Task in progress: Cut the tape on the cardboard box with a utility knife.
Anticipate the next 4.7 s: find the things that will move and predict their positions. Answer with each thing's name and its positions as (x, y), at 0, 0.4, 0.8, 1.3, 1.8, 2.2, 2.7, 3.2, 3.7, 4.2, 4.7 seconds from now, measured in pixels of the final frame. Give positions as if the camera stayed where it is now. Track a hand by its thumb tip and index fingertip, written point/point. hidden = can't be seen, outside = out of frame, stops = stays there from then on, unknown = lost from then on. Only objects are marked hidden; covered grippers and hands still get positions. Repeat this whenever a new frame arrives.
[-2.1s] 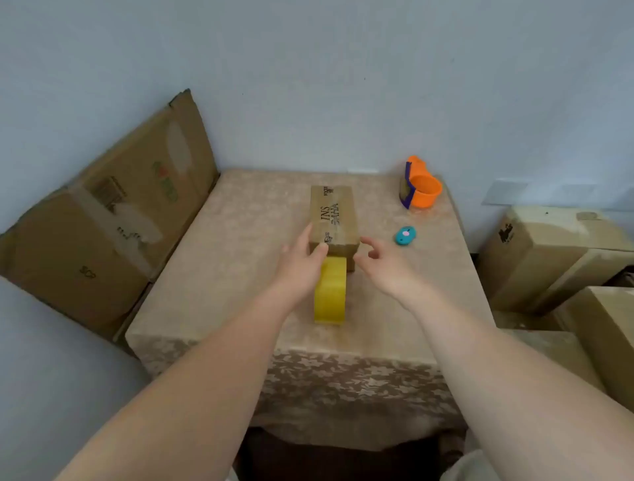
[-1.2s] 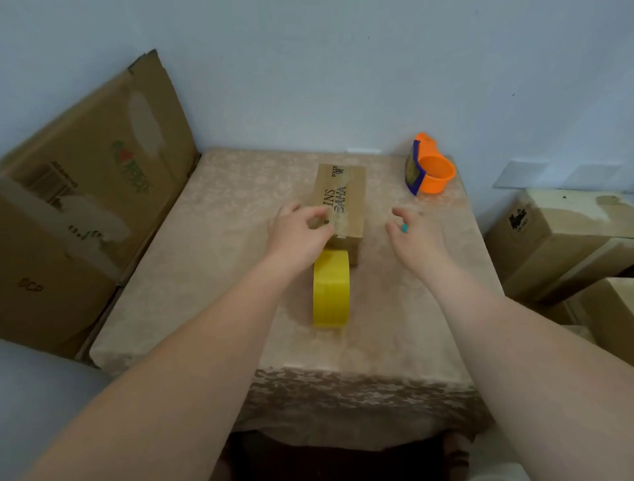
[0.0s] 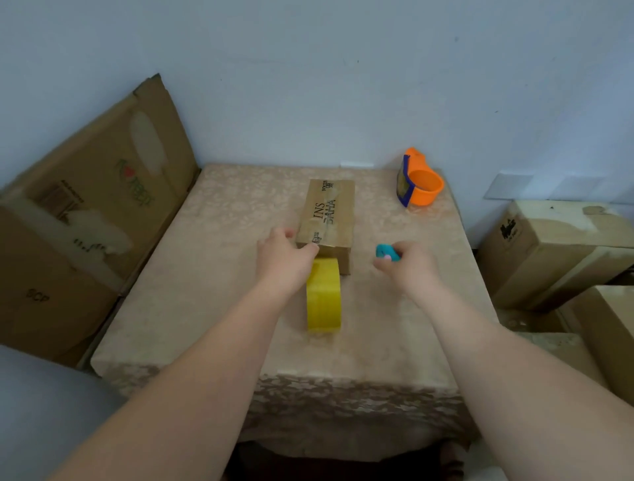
yellow tape roll: (323, 295) (327, 296) (323, 311) (314, 307) (313, 305) (314, 303) (315, 311) stops
small teal utility knife: (387, 253) (330, 239) (329, 245) (346, 215) (344, 236) (337, 233) (321, 252) stops
left hand: (316, 243)/(297, 229) (330, 269)/(333, 261) (327, 273)/(335, 276) (331, 259)/(322, 256) (316, 255)/(309, 243) (319, 265)/(322, 275) (315, 276)/(334, 287) stops
right hand: (379, 257)/(384, 260) (320, 244)/(316, 234) (323, 249)/(317, 230) (335, 216)/(332, 207) (340, 238)/(331, 241) (330, 235)/(337, 241) (325, 253)/(326, 247) (321, 252)/(314, 249) (323, 250)/(317, 248) (312, 247)/(312, 244) (323, 250)/(321, 249)

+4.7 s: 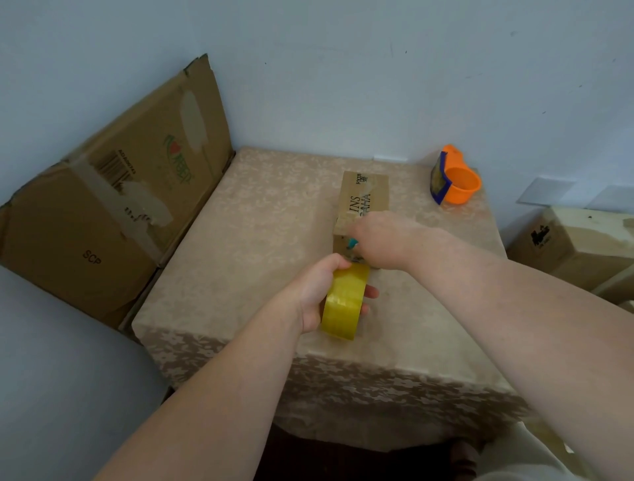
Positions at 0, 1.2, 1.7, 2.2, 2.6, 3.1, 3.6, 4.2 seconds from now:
yellow tape roll: (345, 300) (344, 301) (345, 301) (345, 301) (344, 301) (342, 305) (337, 303) (310, 288)
small teal utility knife: (353, 243) (352, 245) (362, 238) (363, 248) (371, 243) (363, 251) (369, 227) (397, 223)
left hand: (349, 265)/(367, 274) (349, 266)/(366, 274) (348, 266)/(360, 268) (349, 266)/(364, 268) (347, 265)/(363, 269) (347, 270)/(360, 269) (341, 267)/(347, 260) (332, 293)/(324, 249)
right hand: (360, 238)/(357, 237) (360, 239)/(356, 240) (368, 235)/(366, 231) (368, 241)/(360, 232) (379, 239)/(377, 239) (373, 243)/(361, 234) (370, 229)/(372, 237) (394, 234)/(386, 230)

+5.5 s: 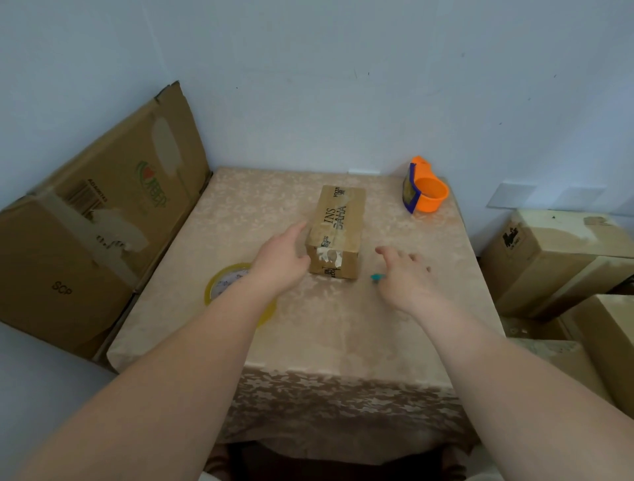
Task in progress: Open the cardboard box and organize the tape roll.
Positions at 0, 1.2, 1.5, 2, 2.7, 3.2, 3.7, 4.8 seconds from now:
small cardboard box: (337, 231) (323, 265) (323, 266) (323, 267) (323, 268) (324, 265) (328, 255) (325, 272)
small teal utility knife: (377, 278) hidden hidden hidden hidden hidden (382, 305) (382, 305)
left hand: (306, 253)/(305, 218) (331, 263)/(309, 229) (335, 272)/(309, 231) (333, 281)/(315, 235) (320, 309)/(317, 247) (316, 302)/(315, 239) (301, 215)/(311, 230) (335, 297)/(324, 233)
right hand: (391, 275)/(378, 246) (330, 265)/(334, 251) (331, 264)/(331, 254) (320, 269)/(330, 253) (321, 272)/(333, 253) (333, 247)/(331, 244) (338, 286)/(331, 200) (343, 302)/(329, 218)

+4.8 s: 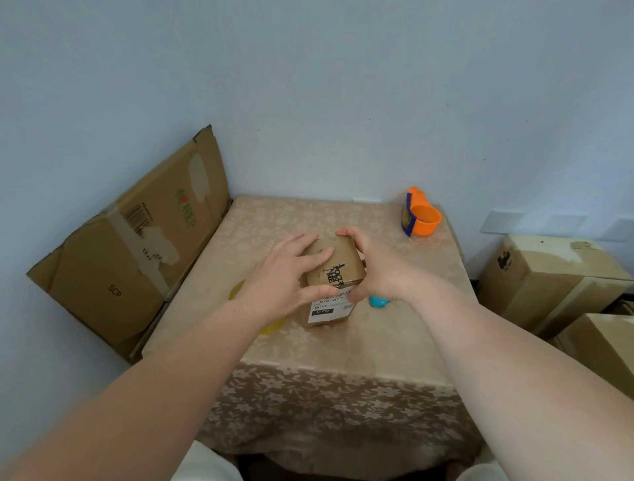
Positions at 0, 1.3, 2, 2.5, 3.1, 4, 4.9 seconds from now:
small cardboard box: (333, 277) (344, 280) (341, 281) (339, 283) (345, 284) (338, 292) (336, 237)
left hand: (341, 296)/(332, 247) (344, 290)/(337, 226) (341, 291)/(320, 224) (340, 291)/(341, 248) (349, 294)/(338, 232) (345, 304)/(339, 246) (319, 225)/(324, 230)
right hand: (348, 304)/(336, 235) (350, 308)/(339, 235) (346, 309)/(337, 235) (349, 308)/(341, 236) (349, 311)/(340, 237) (350, 317)/(341, 241) (328, 257)/(344, 231)

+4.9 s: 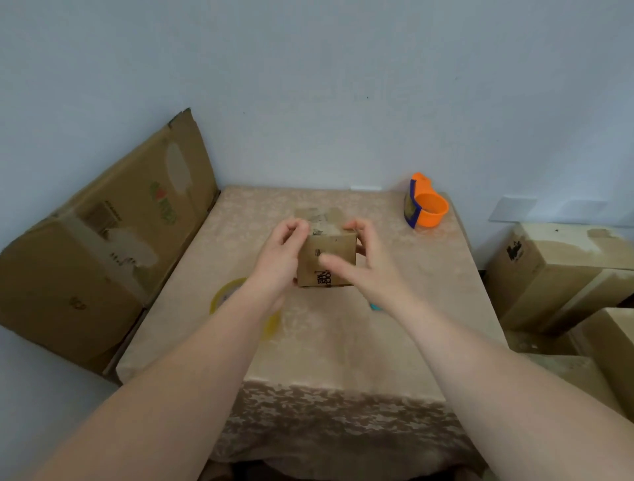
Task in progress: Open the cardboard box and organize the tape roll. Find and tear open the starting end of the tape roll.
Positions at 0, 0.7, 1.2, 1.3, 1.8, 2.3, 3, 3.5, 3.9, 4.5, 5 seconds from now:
small cardboard box: (325, 248) (337, 206) (328, 199) (328, 199) (318, 220) stops
yellow tape roll: (243, 307) (243, 307) (243, 307) (243, 307) (243, 307) (249, 304) (336, 307) (326, 293) (321, 288) (313, 280) (325, 313)
left hand: (309, 224)/(316, 228) (323, 236)/(324, 211) (321, 225)/(318, 205) (321, 224)/(318, 204) (289, 258)/(276, 243) (274, 316)/(262, 309) (336, 359)/(323, 344) (323, 357)/(325, 329) (323, 315)/(322, 305) (334, 327)/(318, 328) (322, 290)/(332, 293)
right hand: (321, 260)/(339, 230) (345, 236)/(350, 210) (330, 223)/(339, 207) (331, 222)/(336, 208) (335, 244)/(343, 244) (321, 302)/(318, 305) (346, 266)/(321, 280) (337, 276)/(317, 274) (332, 283)/(304, 269) (346, 293)/(306, 260) (336, 279)/(319, 291)

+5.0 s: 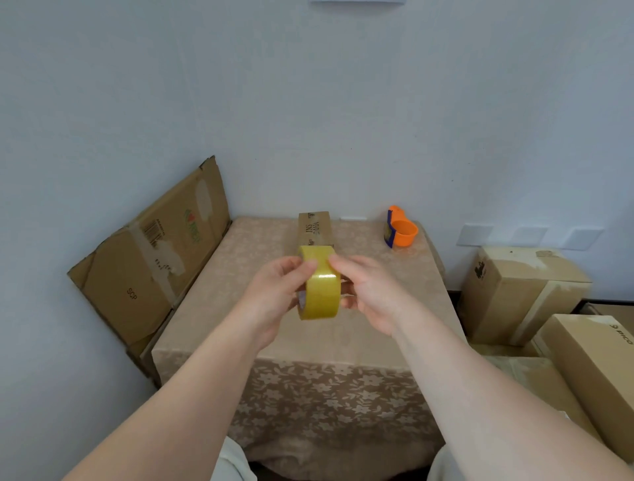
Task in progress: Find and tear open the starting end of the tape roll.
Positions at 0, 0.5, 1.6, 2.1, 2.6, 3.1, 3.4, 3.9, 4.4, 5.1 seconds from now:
yellow tape roll: (319, 283) (323, 287) (332, 276) (334, 277) (319, 286) (322, 287) (320, 287) (321, 280) (320, 278) (312, 274)
left hand: (317, 262)/(324, 267) (317, 251)/(331, 263) (325, 253)/(334, 262) (343, 292)/(335, 279) (328, 305)/(329, 292) (327, 327)/(331, 315) (321, 308)/(322, 293) (325, 309)/(321, 295) (329, 299)/(321, 288) (330, 296)/(321, 289)
right hand: (326, 256)/(315, 266) (327, 263)/(320, 266) (336, 264)/(323, 256) (343, 247)/(323, 254) (332, 264)/(316, 271) (324, 268)/(310, 272) (320, 290)/(308, 280) (330, 273)/(313, 273) (341, 281)/(317, 264) (339, 294)/(318, 265)

